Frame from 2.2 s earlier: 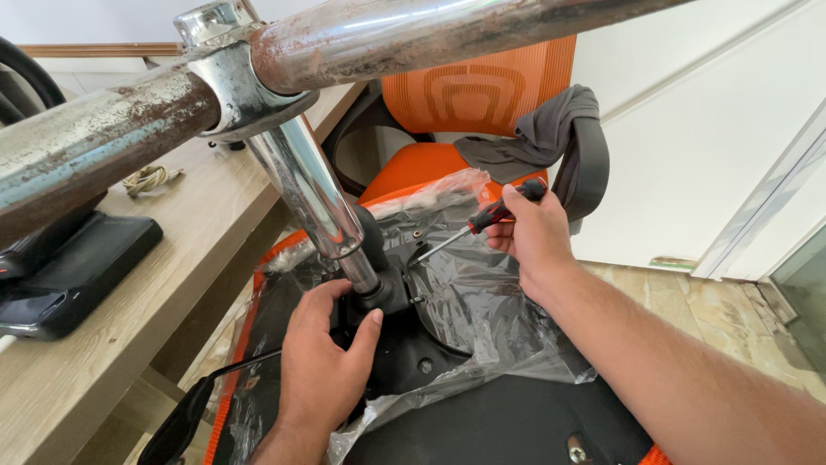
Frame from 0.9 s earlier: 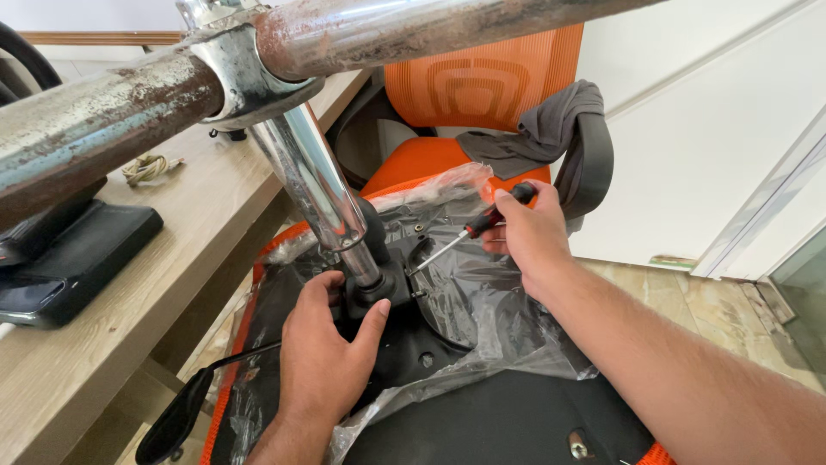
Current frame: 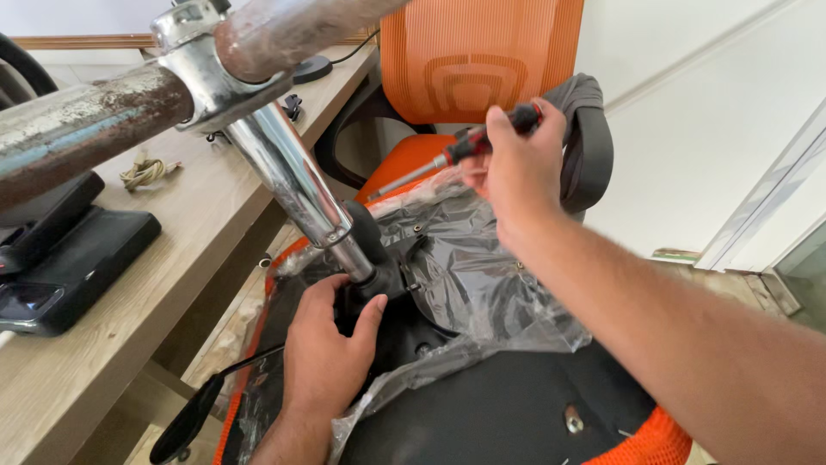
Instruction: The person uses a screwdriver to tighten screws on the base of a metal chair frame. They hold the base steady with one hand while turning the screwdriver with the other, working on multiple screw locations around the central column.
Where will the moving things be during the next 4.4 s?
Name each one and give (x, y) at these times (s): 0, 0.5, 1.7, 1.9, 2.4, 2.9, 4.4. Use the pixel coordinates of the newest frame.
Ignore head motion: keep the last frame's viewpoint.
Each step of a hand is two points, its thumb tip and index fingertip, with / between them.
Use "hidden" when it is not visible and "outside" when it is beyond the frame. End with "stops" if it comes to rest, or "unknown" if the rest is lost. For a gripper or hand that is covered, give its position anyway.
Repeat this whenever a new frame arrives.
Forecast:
red and black screwdriver: (462, 150) (431, 113) (479, 204) (469, 212) (473, 217) stops
rusty chrome chair base with column: (261, 136) (246, 133) (276, 140) stops
left hand: (379, 300)/(344, 281) (374, 296)/(341, 280) (373, 302)/(345, 281) (372, 301)/(345, 281) (356, 300)/(343, 281) (357, 300)/(342, 282) (366, 248)/(362, 245)
right hand: (498, 116)/(521, 108) (461, 71)/(478, 75) (490, 162)/(511, 154) (481, 179)/(504, 175) (493, 183)/(504, 183) (491, 184)/(500, 185) (487, 187)/(500, 194)

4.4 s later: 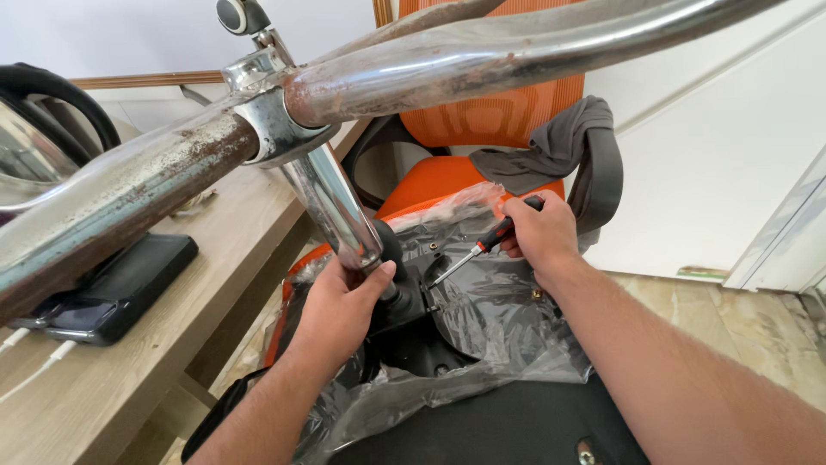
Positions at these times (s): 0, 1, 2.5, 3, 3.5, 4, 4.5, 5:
red and black screwdriver: (492, 239) (493, 238) (494, 238) (492, 239) (502, 251) (498, 234) (476, 224) (456, 237)
left hand: (388, 266)/(383, 263) (400, 274)/(384, 267) (402, 285)/(385, 263) stops
right hand: (503, 205)/(516, 211) (519, 205)/(525, 199) (509, 201)/(522, 204) (515, 195)/(523, 204) (520, 206)/(517, 207) (528, 199)/(528, 199) (483, 191)/(517, 158) (452, 210)/(462, 200)

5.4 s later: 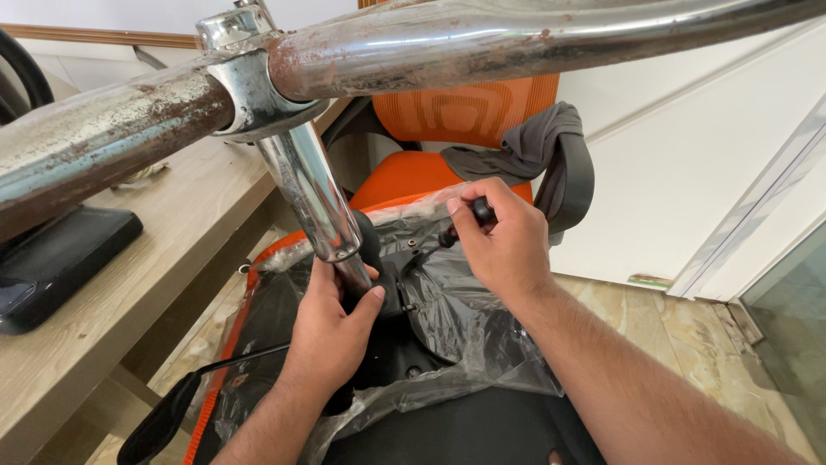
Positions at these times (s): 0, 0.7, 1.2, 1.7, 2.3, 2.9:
right hand: (454, 203)/(465, 203) (464, 202)/(483, 195) (474, 205)/(490, 197) (476, 208)/(490, 201) stops

